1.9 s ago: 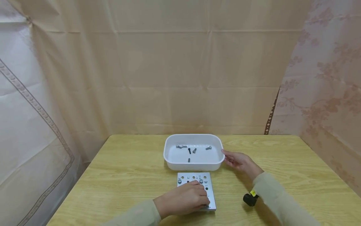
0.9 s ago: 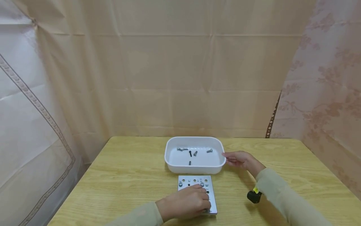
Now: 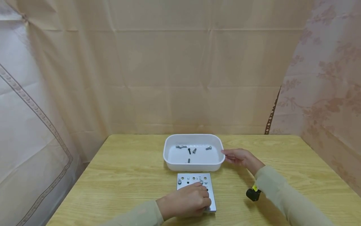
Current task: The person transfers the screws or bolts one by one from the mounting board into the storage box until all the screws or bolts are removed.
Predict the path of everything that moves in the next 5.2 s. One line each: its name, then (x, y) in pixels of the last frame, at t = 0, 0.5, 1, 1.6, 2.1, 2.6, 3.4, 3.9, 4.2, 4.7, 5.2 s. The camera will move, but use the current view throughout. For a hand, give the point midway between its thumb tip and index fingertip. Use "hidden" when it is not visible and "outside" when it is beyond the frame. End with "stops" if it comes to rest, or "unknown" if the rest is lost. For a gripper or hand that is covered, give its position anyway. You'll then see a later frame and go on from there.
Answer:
small silver bolt: hidden hidden (204, 198) hidden hidden hidden (187, 143) (186, 151) stops
left hand: (205, 208) (205, 205) (204, 195) (194, 168) (192, 153) (190, 144) (189, 140) (188, 140) (190, 145) (193, 158) (191, 175)

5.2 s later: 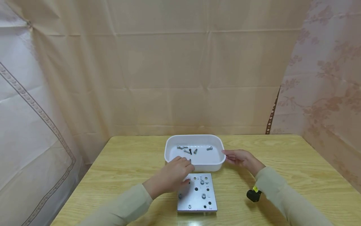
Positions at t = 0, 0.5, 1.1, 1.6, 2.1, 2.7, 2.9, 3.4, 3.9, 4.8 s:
small silver bolt: (190, 207) (190, 207) hidden hidden hidden hidden hidden hidden hidden (186, 141)
left hand: (192, 175) (190, 189) (190, 203) (192, 205) (192, 205) (192, 205) (192, 206) (191, 203) (191, 173) (188, 140)

